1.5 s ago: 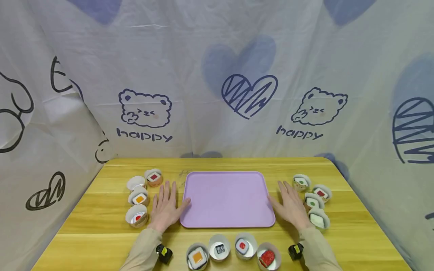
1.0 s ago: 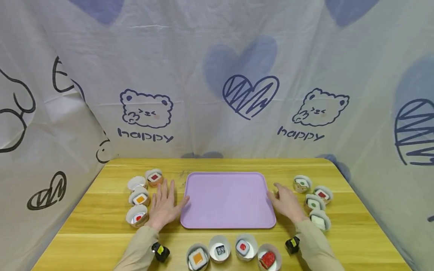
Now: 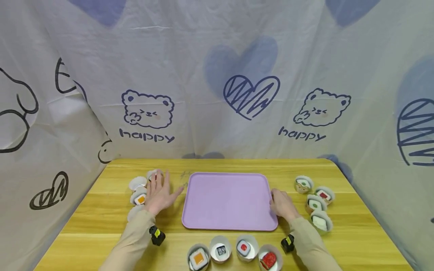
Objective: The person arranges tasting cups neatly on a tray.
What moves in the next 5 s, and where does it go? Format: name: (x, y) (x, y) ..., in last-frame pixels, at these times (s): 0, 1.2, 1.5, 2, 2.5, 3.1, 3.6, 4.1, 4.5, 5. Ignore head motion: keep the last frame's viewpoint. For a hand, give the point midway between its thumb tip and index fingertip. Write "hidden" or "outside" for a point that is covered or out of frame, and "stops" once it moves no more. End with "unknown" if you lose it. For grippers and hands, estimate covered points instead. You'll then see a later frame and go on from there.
pink paper cup with red-square sushi: (154, 177) (154, 177) (154, 177) (158, 178) (158, 178) (160, 178) (164, 172) (174, 168) (181, 168) (189, 172)
left hand: (175, 176) (158, 169) (158, 173) (159, 175) (160, 175) (162, 174) (166, 170) (177, 166) (185, 166) (193, 169)

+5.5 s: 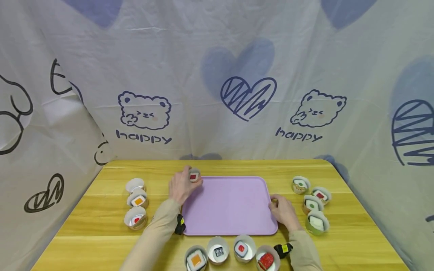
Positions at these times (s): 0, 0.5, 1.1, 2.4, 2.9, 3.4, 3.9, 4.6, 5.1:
left hand: (196, 173) (199, 179) (201, 180) (202, 180) (202, 176) (189, 161) (157, 157) (147, 173) (143, 180)

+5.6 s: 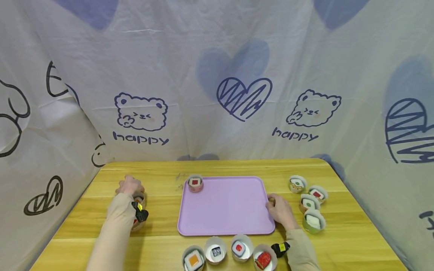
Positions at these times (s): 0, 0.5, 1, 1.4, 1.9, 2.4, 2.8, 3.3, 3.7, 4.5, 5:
white paper cup with red-dot sushi: hidden (135, 186) (137, 180) (142, 174) (148, 168) (160, 165) (172, 164) (186, 165) (199, 167) (210, 172) (214, 174)
left hand: (139, 182) (138, 182) (142, 177) (147, 171) (153, 167) (163, 163) (175, 163) (189, 164) (200, 166) (212, 169) (214, 171)

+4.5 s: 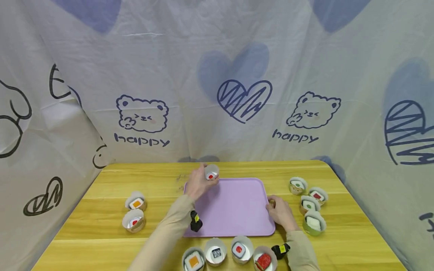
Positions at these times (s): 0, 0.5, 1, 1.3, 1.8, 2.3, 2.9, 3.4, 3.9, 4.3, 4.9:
white paper cup with red-dot sushi: (211, 173) (214, 176) (215, 178) (216, 180) (215, 181) stops
left hand: (213, 171) (214, 172) (215, 176) (215, 177) (214, 178) (214, 179) (214, 181) (216, 180) (214, 179) (207, 181) (192, 185)

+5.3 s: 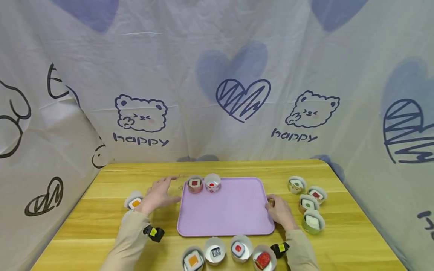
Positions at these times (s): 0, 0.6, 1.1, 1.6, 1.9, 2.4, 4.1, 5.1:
paper cup with orange-square sushi: (134, 201) hidden hidden hidden (137, 200) (137, 199) (144, 188) (157, 181)
left hand: (179, 185) (154, 185) (149, 186) (150, 193) (149, 197) (146, 198) (148, 185) (159, 179)

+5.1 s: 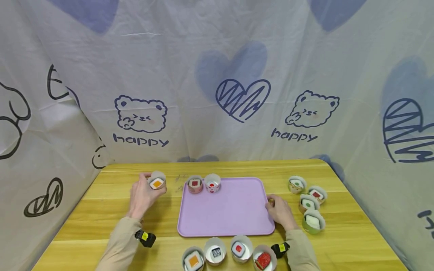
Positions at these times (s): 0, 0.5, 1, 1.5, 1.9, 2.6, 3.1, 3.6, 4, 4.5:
paper cup with orange-square sushi: (157, 181) (167, 180) (177, 179) (187, 178) (193, 178) (207, 177) (216, 176) (224, 176) (229, 176) (233, 180)
left hand: (159, 179) (171, 179) (180, 177) (191, 176) (197, 177) (208, 176) (217, 174) (225, 175) (229, 174) (233, 178)

